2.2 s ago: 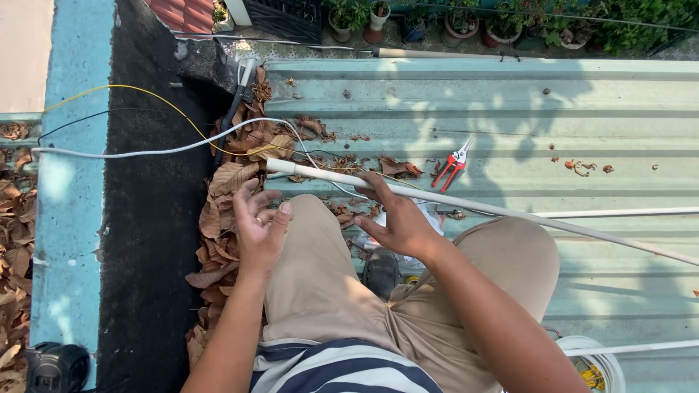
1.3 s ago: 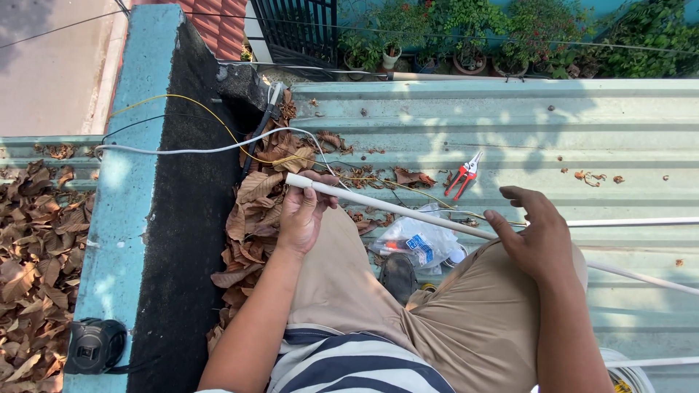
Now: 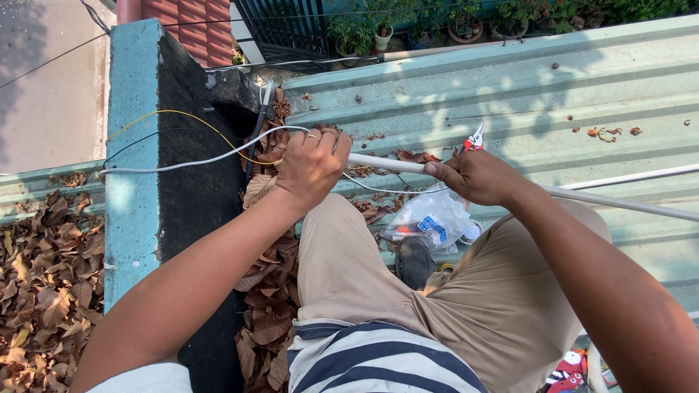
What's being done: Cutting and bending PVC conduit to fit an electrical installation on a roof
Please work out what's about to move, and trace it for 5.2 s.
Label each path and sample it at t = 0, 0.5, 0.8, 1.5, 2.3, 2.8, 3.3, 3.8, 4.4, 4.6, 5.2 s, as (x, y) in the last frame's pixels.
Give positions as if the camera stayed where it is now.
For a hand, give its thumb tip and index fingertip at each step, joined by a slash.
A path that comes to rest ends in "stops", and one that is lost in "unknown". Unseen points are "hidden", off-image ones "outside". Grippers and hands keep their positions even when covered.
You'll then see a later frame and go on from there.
long white PVC conduit: (513, 187) (529, 183) (484, 187) (439, 239) (463, 205) (503, 186) (502, 191) (501, 193) (511, 195) (553, 201) (596, 186)
short white PVC coupling: hidden hidden hidden (295, 181) (336, 178) (344, 135) (340, 145) (341, 150) (391, 180) (445, 227) (522, 280)
left hand: (340, 139)/(341, 136) (342, 183)/(337, 174) (358, 148)/(358, 141) (262, 138)/(308, 150) (333, 134)/(354, 160) (323, 136)/(343, 115) (307, 143)/(330, 130) (308, 149)/(333, 133) (336, 184)/(381, 178) (391, 229)/(428, 219) (473, 271)/(502, 258)
right hand: (428, 163)/(455, 195) (429, 175)/(456, 189) (479, 187)/(506, 219) (480, 277)/(520, 291) (497, 219)/(510, 221) (477, 186)/(504, 188) (466, 190)/(486, 178) (466, 196)/(484, 182) (489, 184)/(499, 184) (513, 175)/(511, 188) (537, 156)/(520, 179)

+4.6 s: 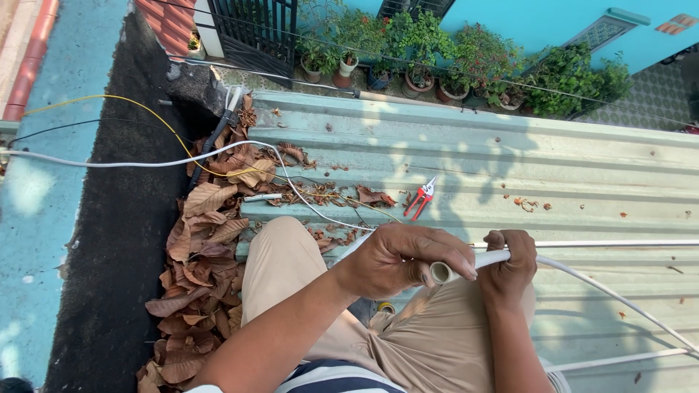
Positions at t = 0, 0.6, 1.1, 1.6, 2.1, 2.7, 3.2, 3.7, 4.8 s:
long white PVC conduit: (546, 261) (577, 253) (570, 256) (526, 248) (526, 251) (520, 262) (598, 313) (639, 334) outside
red ratchet pipe cutter: outside outside outside outside outside outside outside outside (597, 339)
short white PVC coupling: (446, 271) (509, 328) (481, 305) (351, 169) (359, 155) (376, 159) (539, 262) hidden hidden
left hand: (432, 272)/(464, 267) (498, 321)/(526, 311) (468, 302)/(498, 292) (336, 166)/(350, 159) (345, 148)/(353, 149) (378, 146)/(372, 146) (541, 274)/(550, 266) (529, 290)/(525, 278) (532, 316)/(533, 309)
right hand: (494, 229)/(489, 240) (513, 215)/(494, 232) (514, 222)/(497, 239) (446, 228)/(458, 220) (463, 225)/(470, 213) outside outside outside (599, 329)/(575, 315)

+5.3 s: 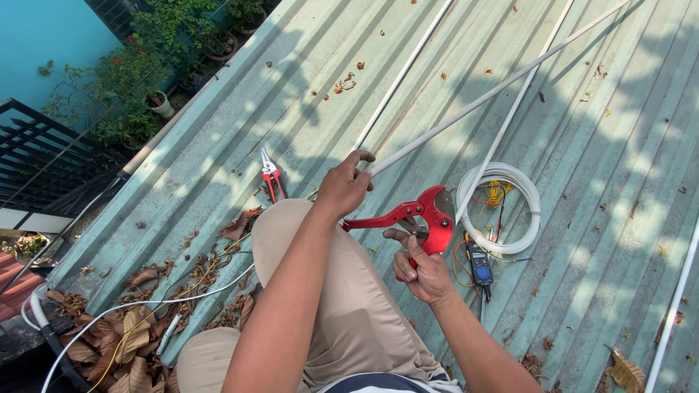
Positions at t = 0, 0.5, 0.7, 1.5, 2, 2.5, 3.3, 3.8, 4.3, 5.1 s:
long white PVC conduit: (491, 93) (486, 99) (498, 109) (506, 74) (502, 76) (506, 77) (503, 76) (503, 80) (488, 93) (470, 123)
red ratchet pipe cutter: (421, 221) (447, 246) (491, 234) (378, 207) (365, 191) (366, 191) (369, 191) (370, 188) (367, 196) (362, 204)
left hand: (366, 173)/(372, 161) (352, 158)/(365, 165) (361, 167)/(375, 175) (342, 166)/(349, 161) (336, 156)/(339, 150) (338, 157)/(339, 153) (342, 156)/(343, 153) (342, 151)/(344, 150) (345, 198)/(339, 181) (348, 204)/(343, 206)
right hand: (414, 236)/(396, 228) (448, 270)/(423, 263) (492, 277)/(485, 210) (368, 228)/(376, 189) (350, 205)/(353, 179) (356, 205)/(358, 182) (357, 206)/(358, 185) (361, 206)/(362, 182) (363, 220)/(361, 189) (349, 202)/(353, 188)

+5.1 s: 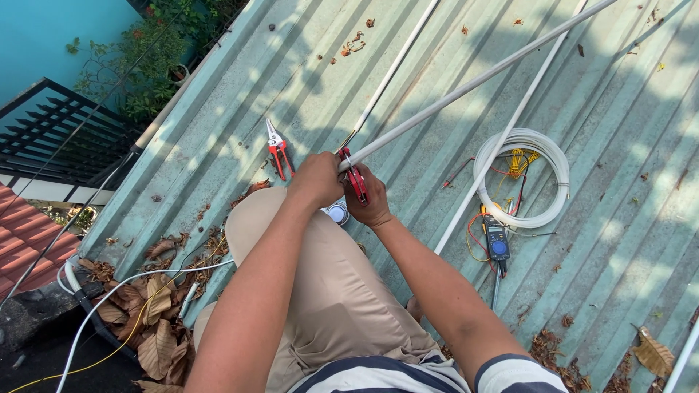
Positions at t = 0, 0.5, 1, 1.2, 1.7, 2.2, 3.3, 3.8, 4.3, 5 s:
long white PVC conduit: (475, 82) (488, 89) (491, 98) (496, 104) (491, 102) (499, 86) outside (248, 199) (215, 214) (288, 196)
red ratchet pipe cutter: (355, 180) (361, 187) (376, 197) (386, 211) (383, 208) (387, 232) (397, 217) stops
short white PVC coupling: hidden hidden (359, 184) (370, 197) (371, 189) hidden hidden hidden (320, 147) (320, 147)
left hand: (341, 181)/(336, 182) (348, 188)/(343, 189) (364, 200)/(355, 191) (377, 216)/(405, 156) (366, 205)/(401, 180) (367, 198)/(400, 182) (293, 135)/(300, 133) outside outside/(99, 379) (178, 326)/(193, 320)
right hand: (342, 178)/(347, 163) (345, 205)/(346, 182) (363, 210)/(368, 216) (370, 230)/(378, 235) (365, 218)/(369, 223) (380, 258)/(374, 235) (416, 212)/(433, 198) (443, 69)/(452, 59) outside (357, 93)/(351, 105)

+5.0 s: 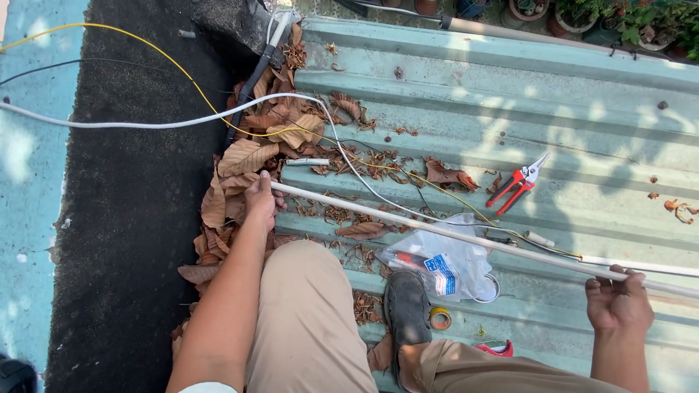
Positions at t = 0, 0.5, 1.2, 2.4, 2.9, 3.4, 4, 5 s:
long white PVC conduit: (481, 241) (479, 229) (463, 227) (528, 221) (540, 237) (532, 240) (529, 243) (522, 242)
left hand: (263, 172)/(275, 182) (279, 181)/(281, 188) (291, 194)/(290, 194) (275, 210)/(281, 191) (278, 211)/(279, 201) (280, 213)/(276, 212) (279, 211)/(275, 209) (279, 198)/(274, 196)
right hand: (646, 272)/(622, 266) (583, 247)/(580, 252) (561, 264)/(596, 255) (553, 248)/(574, 232) (578, 253)/(585, 240) (581, 254)/(580, 245) (585, 257)/(583, 249) (578, 262)/(579, 251)

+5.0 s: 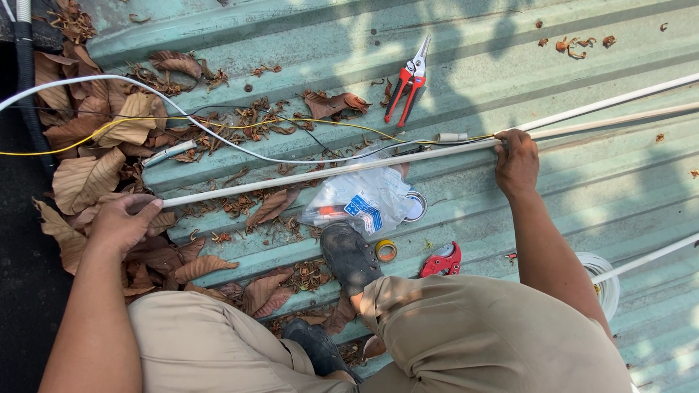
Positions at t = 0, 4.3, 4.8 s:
long white PVC conduit: (437, 153) (559, 158) (559, 158)
left hand: (158, 207)/(155, 205) outside (86, 212)/(69, 213)

